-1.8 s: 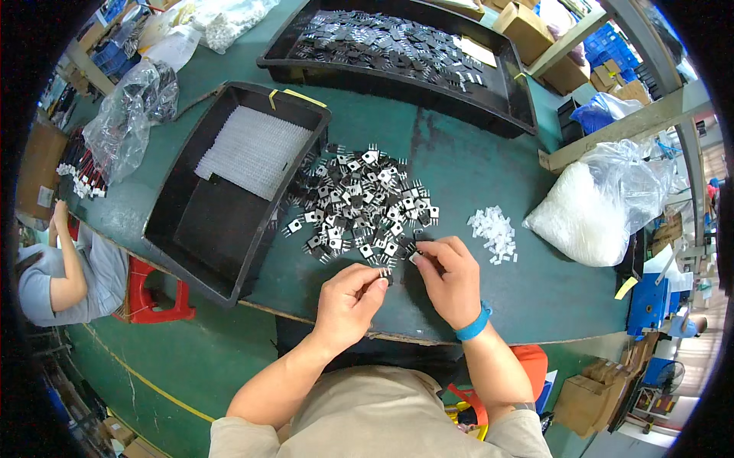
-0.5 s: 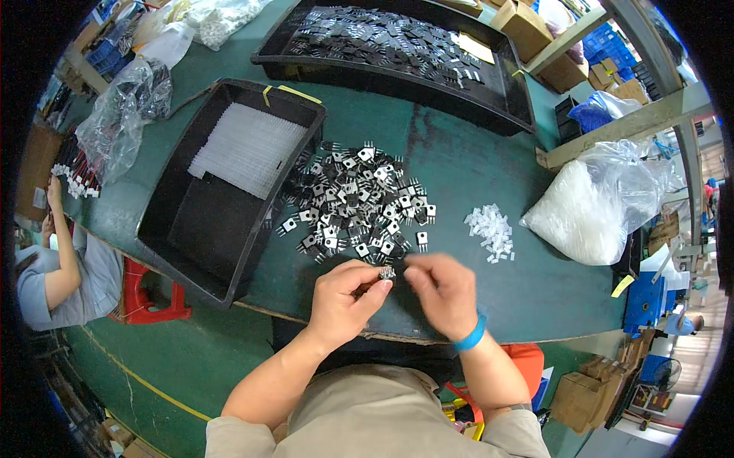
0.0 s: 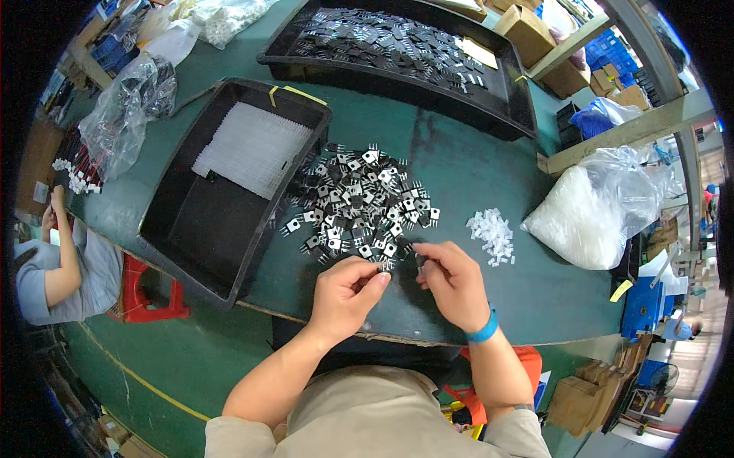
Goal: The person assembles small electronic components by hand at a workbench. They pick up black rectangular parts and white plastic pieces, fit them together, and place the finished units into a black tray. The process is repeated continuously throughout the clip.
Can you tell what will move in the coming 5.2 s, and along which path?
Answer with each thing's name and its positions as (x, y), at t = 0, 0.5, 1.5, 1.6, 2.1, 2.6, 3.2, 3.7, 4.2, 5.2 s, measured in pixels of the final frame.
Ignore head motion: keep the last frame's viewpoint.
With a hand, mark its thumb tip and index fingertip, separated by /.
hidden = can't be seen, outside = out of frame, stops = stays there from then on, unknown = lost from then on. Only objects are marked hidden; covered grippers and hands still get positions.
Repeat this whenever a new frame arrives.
stack of black transistors: (385, 266) (385, 268) (388, 277) (387, 277) (390, 283) (378, 271) (383, 272) (385, 277) (380, 273) (380, 274)
black three-pin transistor: (420, 262) (405, 273) hidden hidden hidden hidden hidden hidden hidden hidden
left hand: (384, 277)/(384, 273) (385, 278)/(385, 272) (387, 287)/(383, 281) (386, 288)/(382, 282) (386, 292)/(383, 279) (380, 283)/(376, 270) (381, 285)/(379, 269) stops
right hand: (426, 266)/(421, 250) (410, 277)/(417, 267) (395, 287)/(395, 281) (396, 288)/(395, 282) (396, 289)/(395, 288) (405, 261)/(404, 249) (393, 283)/(397, 271) (397, 286)/(399, 281) (414, 257)/(413, 247) (388, 285)/(392, 282)

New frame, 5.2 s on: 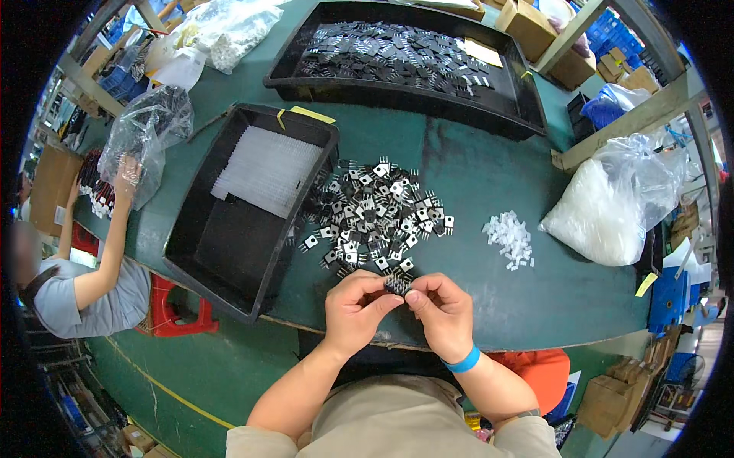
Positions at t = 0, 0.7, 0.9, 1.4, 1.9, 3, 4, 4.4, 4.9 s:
stack of black transistors: (397, 285) (394, 284) (392, 283) (398, 289) (417, 306) (402, 304) (423, 319) (424, 319) (420, 329)
left hand: (400, 299)/(391, 285) (398, 300)/(389, 285) (397, 299)/(390, 284) (400, 306)/(392, 289) (414, 322)/(412, 296) (402, 319)/(399, 292) (416, 332)/(418, 306) (418, 332)/(419, 309) (414, 341)/(417, 320)
right hand: (405, 295)/(409, 292) (413, 267)/(408, 259) (416, 264)/(415, 257) (426, 290)/(431, 277) (436, 301)/(438, 294) (449, 283)/(445, 274) (434, 310)/(436, 302) (448, 304)/(435, 298) (443, 316)/(418, 312)

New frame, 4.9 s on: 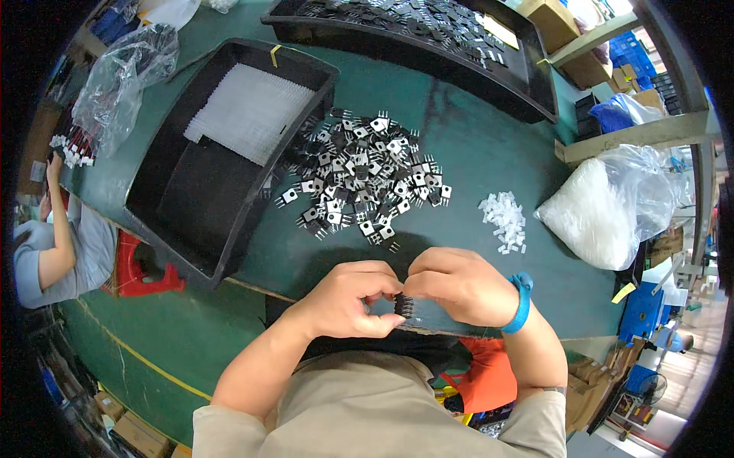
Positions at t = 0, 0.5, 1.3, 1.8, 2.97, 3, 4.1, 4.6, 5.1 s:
stack of black transistors: (404, 306) (403, 306) (420, 302) (449, 282) (448, 290) stops
small white plastic sleeve: hidden hidden (495, 234) (476, 257) (459, 281) (459, 281) hidden hidden hidden
small white plastic sleeve: hidden hidden hidden hidden hidden hidden (497, 249) (476, 268) (460, 284)
left hand: (396, 319)/(401, 296) (394, 319)/(400, 297) (410, 315)/(419, 292) (441, 296)/(447, 274) stops
right hand: (430, 294)/(405, 288) (426, 297)/(403, 288) (499, 238)/(501, 233) (477, 262)/(482, 254) (468, 289)/(471, 282) (468, 289)/(470, 282) (500, 257)/(502, 251) (476, 274)/(484, 268) (468, 292)/(468, 284)

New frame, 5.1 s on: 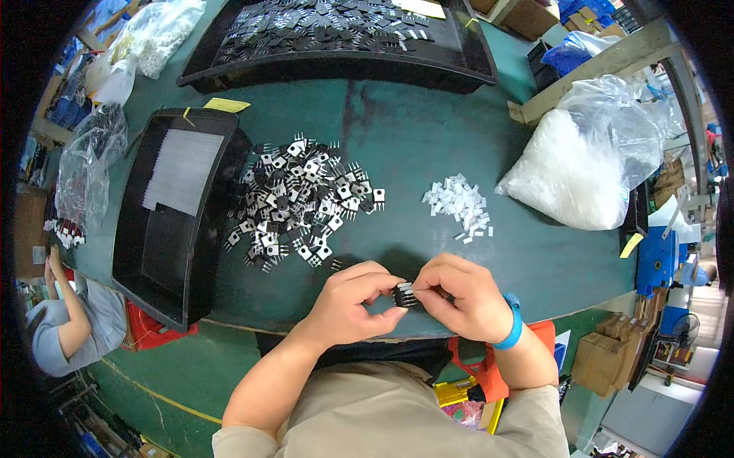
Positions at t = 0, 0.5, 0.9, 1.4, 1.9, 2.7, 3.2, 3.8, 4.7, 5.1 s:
small white plastic sleeve: hidden hidden hidden (460, 238) (420, 286) (411, 288) hidden hidden hidden hidden
right hand: (423, 295)/(419, 288) (441, 297)/(424, 289) (413, 295)/(425, 290) (466, 241)/(466, 233) (430, 294)/(422, 285) (432, 295)/(415, 287) (427, 299)/(427, 289) (466, 253)/(467, 247) (427, 296)/(432, 289) (433, 296)/(423, 289)

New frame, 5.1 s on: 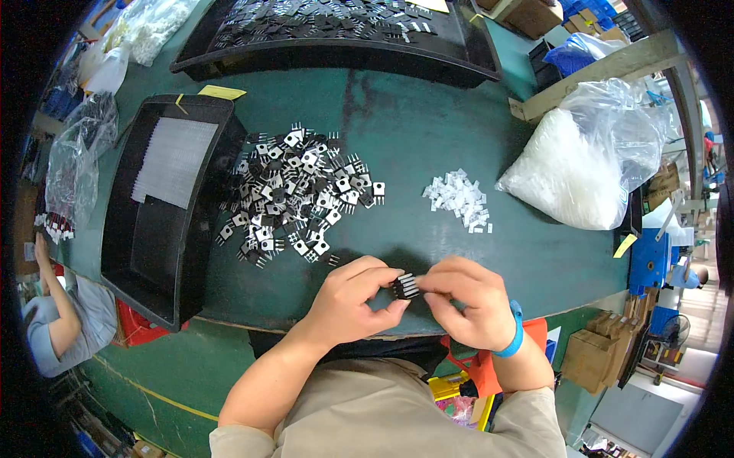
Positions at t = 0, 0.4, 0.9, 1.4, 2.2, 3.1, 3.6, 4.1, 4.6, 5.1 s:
stack of black transistors: (405, 286) (405, 286) (405, 285) (404, 284) (404, 283) (399, 289) (290, 316) (143, 200) (151, 209) (151, 205)
small white plastic sleeve: (490, 228) (490, 228) (491, 239) (417, 292) hidden hidden hidden hidden hidden hidden
left hand: (401, 302)/(399, 277) (399, 300)/(402, 275) (400, 300)/(401, 276) (400, 300)/(400, 273) (399, 298)/(398, 271) (390, 310)/(390, 268) (294, 339)/(281, 309) (148, 205)/(149, 210) (158, 213)/(159, 224) (159, 208)/(164, 218)
right hand: (434, 293)/(425, 286) (461, 273)/(461, 262) (492, 245)/(496, 243) (422, 296)/(424, 293) (428, 308)/(419, 299) (403, 307)/(392, 273) (323, 335)/(287, 284) (342, 333)/(327, 317) stops

